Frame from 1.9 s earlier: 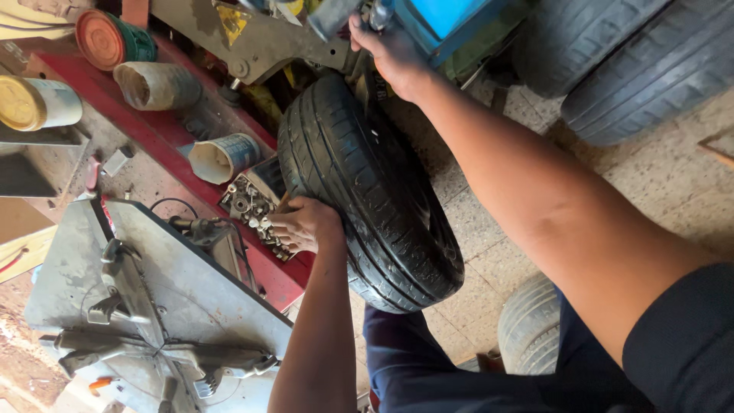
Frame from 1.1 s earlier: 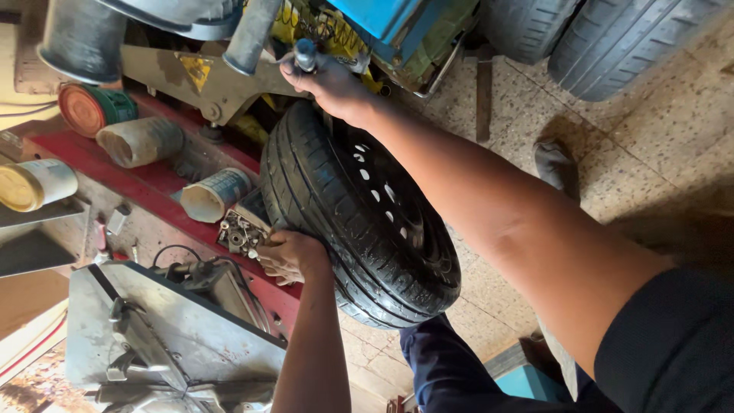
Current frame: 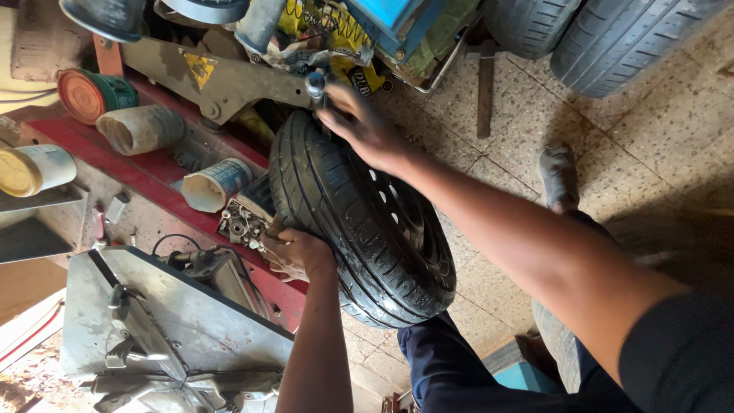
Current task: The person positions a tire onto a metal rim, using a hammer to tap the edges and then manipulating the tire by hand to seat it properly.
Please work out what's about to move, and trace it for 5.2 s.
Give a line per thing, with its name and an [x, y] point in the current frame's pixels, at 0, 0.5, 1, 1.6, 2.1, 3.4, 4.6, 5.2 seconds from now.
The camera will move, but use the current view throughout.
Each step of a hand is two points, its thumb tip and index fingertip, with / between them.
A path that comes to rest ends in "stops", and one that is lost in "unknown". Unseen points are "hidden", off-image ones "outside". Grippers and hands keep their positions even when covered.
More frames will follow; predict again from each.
black tire on steel rim: [362, 220] [355, 216] [351, 218] [347, 220] [347, 219] [343, 219] stops
bead breaker arm with blade and lever: [266, 83] [251, 88] stops
right hand: [322, 116]/[327, 88] [363, 252]/[392, 207] [365, 253]/[388, 213] [360, 254]/[385, 215] [362, 255]/[388, 215] [362, 254]/[388, 214] [362, 256]/[387, 218] [361, 256]/[386, 219]

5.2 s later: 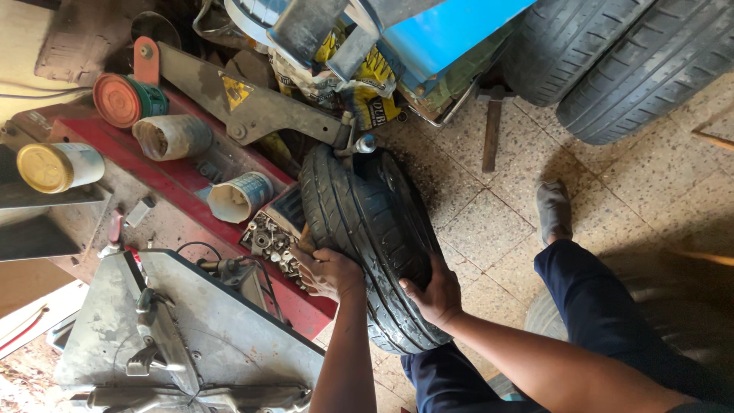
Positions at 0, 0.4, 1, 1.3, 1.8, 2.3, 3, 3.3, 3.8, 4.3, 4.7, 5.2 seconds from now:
black tire on steel rim: [376, 249] [375, 248] [372, 249] [374, 248] [375, 247] [375, 240] [374, 244] [372, 242] [371, 238] [370, 209] [359, 196] [363, 195]
wooden-handled hammer: [305, 237] [307, 237] [307, 237] [307, 237] [308, 236] [309, 228] [309, 229] [307, 229] [305, 224] [313, 222] [315, 217] [317, 216]
left hand: [317, 253]/[290, 247] [319, 252]/[291, 247] [319, 251]/[293, 245] [319, 251]/[292, 246] [321, 248]/[293, 242] [321, 248]/[294, 245] [321, 244]/[293, 241] [321, 242]/[291, 240] [321, 239]/[291, 238] [336, 226]/[308, 229] [343, 223]/[312, 224] [345, 224]/[316, 226]
right hand: [401, 281]/[420, 248] [400, 281]/[421, 249] [402, 282]/[422, 248] [402, 282]/[423, 249] [402, 280]/[425, 246] [403, 275]/[424, 244] [403, 275]/[424, 243] [402, 275]/[424, 241] [405, 267]/[425, 238] [402, 197]/[427, 195] stops

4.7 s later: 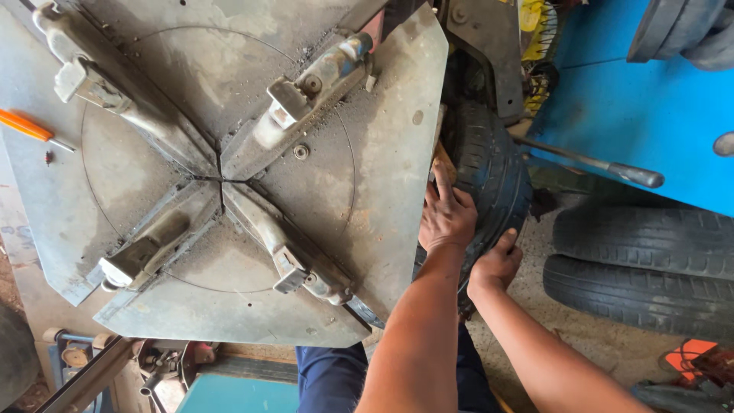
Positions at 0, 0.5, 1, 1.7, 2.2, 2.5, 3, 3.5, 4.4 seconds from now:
black tire on steel rim: [487, 189] [492, 193] [478, 224] [465, 241] [458, 257] [466, 268] stops
wooden-handled hammer: [443, 158] [446, 160] [458, 163] hidden hidden hidden hidden hidden hidden
left hand: [457, 190]/[433, 159] [458, 193]/[432, 164] [473, 180]/[432, 156] [455, 156]/[431, 146] [451, 163]/[439, 172] [440, 164]/[433, 167] [441, 167]/[437, 169] [444, 171]/[437, 171] [445, 172]/[438, 172]
right hand: [514, 230]/[505, 239] [516, 230]/[507, 240] [499, 232]/[503, 246] [496, 244]/[498, 253] [470, 299]/[456, 272] [480, 361]/[481, 291] [445, 366]/[465, 302] [451, 369]/[465, 302] [456, 371]/[469, 303]

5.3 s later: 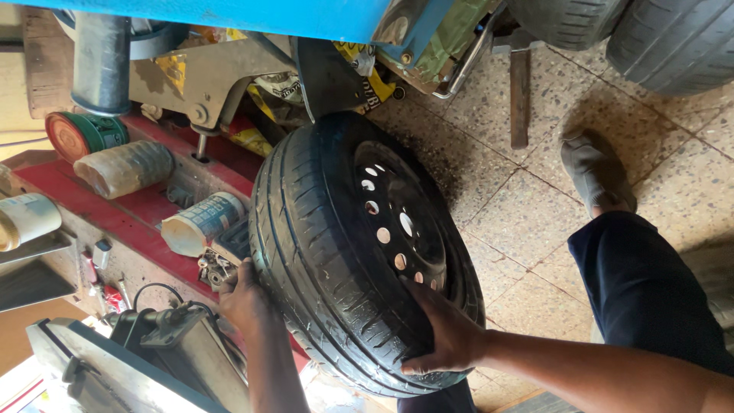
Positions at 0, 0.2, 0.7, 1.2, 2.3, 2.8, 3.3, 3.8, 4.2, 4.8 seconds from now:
black tire on steel rim: [366, 255] [365, 253] [364, 249] [363, 247] [352, 235] [345, 231] [343, 225] [350, 229] [342, 222] [311, 234]
left hand: [244, 261]/[244, 268] [239, 260]/[241, 265] [234, 250]/[235, 251] [229, 264]/[232, 267] [236, 268]/[247, 267] [233, 261]/[259, 258] [248, 248]/[270, 256] [260, 237]/[276, 252] [254, 237]/[273, 250] [259, 228]/[280, 238]
right hand: [405, 371]/[406, 275] [401, 369]/[402, 273] [392, 356]/[392, 258] [393, 355]/[386, 258] [368, 321]/[366, 227] [367, 316]/[369, 217] [369, 306]/[371, 213] [242, 74]/[261, 12] [239, 32]/[256, 42] [293, 223]/[292, 175]

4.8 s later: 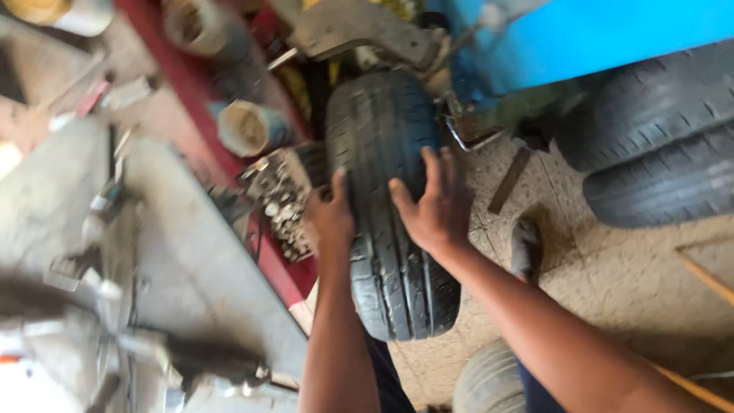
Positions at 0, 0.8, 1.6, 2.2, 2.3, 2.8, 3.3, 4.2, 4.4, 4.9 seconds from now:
black tire on steel rim: [392, 204] [379, 223] [382, 220] [376, 221] [375, 219] [390, 218] [392, 215] [370, 216] [373, 213] [380, 215]
wooden-handled hammer: hidden [322, 181] hidden hidden hidden [309, 173] [326, 169] [307, 192] [306, 196] [289, 231]
left hand: [341, 170]/[324, 189] [352, 181]/[333, 195] [363, 186]/[336, 188] [351, 186]/[330, 181] [344, 187]/[338, 187] [323, 166]/[339, 177] [331, 160]/[352, 156] [315, 207]/[323, 208] [311, 206]/[314, 210] [291, 216]/[318, 207]
right hand: [396, 187]/[431, 151] [321, 172]/[324, 168] [354, 203]/[349, 179] [347, 197]/[349, 178] [344, 195]/[347, 177] [317, 193]/[332, 169] [359, 209]/[394, 159] [367, 213]/[426, 170] [367, 214]/[426, 168] [364, 224]/[425, 177]

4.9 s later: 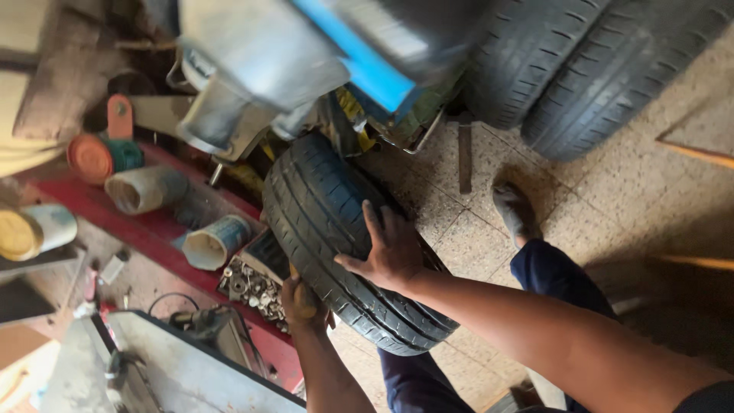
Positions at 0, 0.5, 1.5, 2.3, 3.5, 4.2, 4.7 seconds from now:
black tire on steel rim: [358, 243] [364, 242] [364, 242] [358, 241] [344, 244] [344, 236] [357, 235]
wooden-handled hammer: [298, 289] [297, 292] [294, 310] [287, 299] [312, 245] [299, 243] [305, 236]
bead breaker arm with blade and lever: [255, 128] [255, 128] [271, 104] [264, 107] [272, 106] stops
left hand: [293, 277]/[313, 257] [291, 277]/[309, 257] [281, 284]/[294, 257] [277, 285]/[292, 261] [322, 254]/[331, 251] [315, 246]/[326, 238] [316, 247]/[329, 240]
right hand: [340, 262]/[368, 200] [344, 260]/[373, 200] [307, 80]/[301, 55] [306, 82]/[303, 87] [334, 246]/[324, 213] [349, 236]/[341, 202] [349, 242]/[338, 208]

